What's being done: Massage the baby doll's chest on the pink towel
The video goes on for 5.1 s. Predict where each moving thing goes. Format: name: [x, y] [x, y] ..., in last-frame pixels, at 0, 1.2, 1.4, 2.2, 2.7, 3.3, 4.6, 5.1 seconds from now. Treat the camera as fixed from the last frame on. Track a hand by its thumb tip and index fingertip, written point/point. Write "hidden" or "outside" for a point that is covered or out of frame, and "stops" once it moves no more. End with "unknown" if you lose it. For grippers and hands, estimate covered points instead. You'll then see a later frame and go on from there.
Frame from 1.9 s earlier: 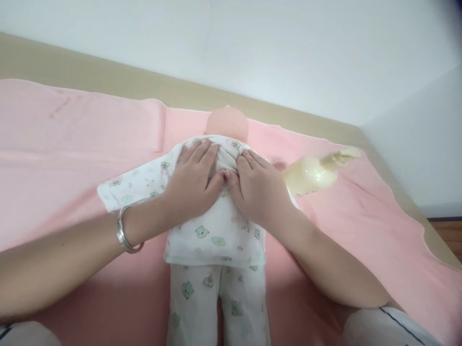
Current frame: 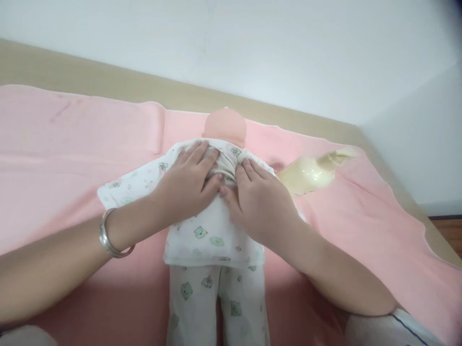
left hand: [218, 174]/[216, 151] [217, 169]/[216, 149] [217, 169]/[216, 149] [218, 175]/[217, 153] [220, 179]/[222, 163] [220, 178]/[220, 160] [211, 169]/[216, 148] [211, 170]/[215, 149]
right hand: [222, 184]/[235, 167] [231, 173]/[231, 161] [230, 170]/[235, 149] [230, 170]/[235, 149] [229, 174]/[233, 164] [227, 172]/[233, 158] stops

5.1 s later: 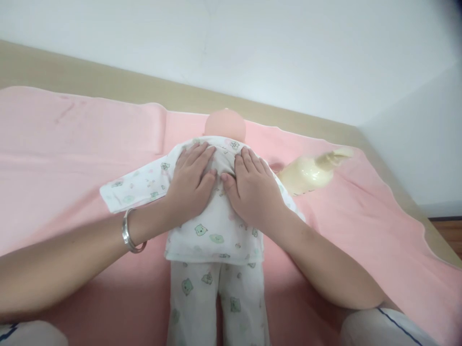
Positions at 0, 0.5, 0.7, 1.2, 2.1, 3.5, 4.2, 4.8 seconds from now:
right hand: [225, 173]/[235, 155] [224, 171]/[230, 165] [225, 171]/[231, 172] [224, 168]/[230, 173] [221, 173]/[232, 158] [220, 178]/[233, 159] [219, 175]/[228, 179] [221, 173]/[232, 161]

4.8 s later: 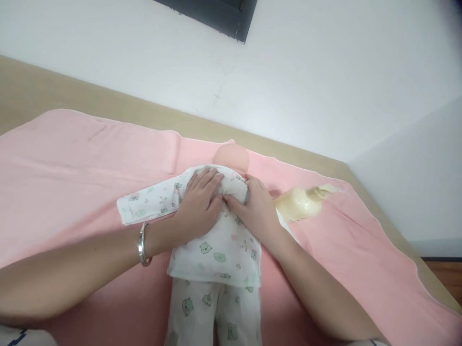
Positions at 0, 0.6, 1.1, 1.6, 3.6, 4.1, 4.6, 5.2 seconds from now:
baby doll in white printed pajamas: [219, 243] [219, 243] [218, 241] [218, 243] [227, 239] [229, 241] [221, 242] [224, 245]
left hand: [217, 194]/[223, 177] [219, 195]/[223, 177] [223, 198]/[231, 189] [239, 214]/[248, 206] [271, 191]/[272, 204] unknown
right hand: [228, 195]/[237, 186] [248, 192]/[244, 206] [246, 195]/[242, 196] [261, 202]/[255, 204] [372, 168]/[356, 162] [275, 200]/[274, 162] [225, 208]/[221, 182] [241, 207]/[227, 194]

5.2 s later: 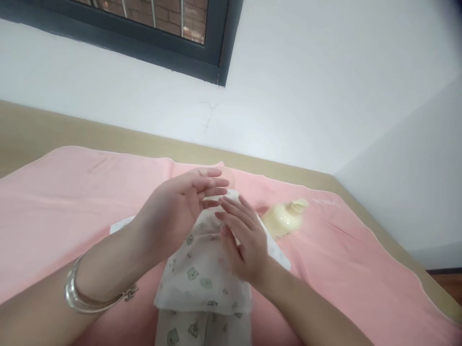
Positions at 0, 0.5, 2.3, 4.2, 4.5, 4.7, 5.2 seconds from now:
baby doll in white printed pajamas: [207, 267] [207, 267] [207, 267] [207, 267] [213, 259] stops
left hand: [213, 180]/[218, 174] [251, 179]/[262, 186] unknown
right hand: [223, 228]/[209, 216] [351, 175]/[336, 166] [165, 279]/[190, 198] [163, 295]/[162, 227] [208, 218]/[197, 205] [213, 213]/[200, 197] [217, 214]/[230, 192]

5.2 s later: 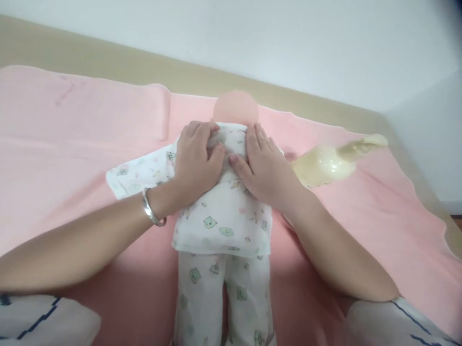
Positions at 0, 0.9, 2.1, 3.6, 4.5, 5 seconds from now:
right hand: [230, 158]/[246, 130] [234, 166]/[247, 146] [231, 169]/[242, 144] [234, 172]/[244, 149] [232, 179]/[239, 151] [239, 149]/[247, 130]

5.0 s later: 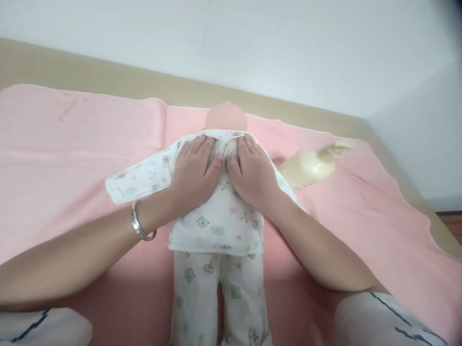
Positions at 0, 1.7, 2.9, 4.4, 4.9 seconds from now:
left hand: [219, 155]/[216, 140] [217, 157]/[215, 164] [213, 153]/[211, 141] unknown
right hand: [229, 155]/[238, 138] [224, 183]/[232, 156] [227, 160]/[233, 138] [224, 177]/[213, 142] [213, 179]/[206, 153]

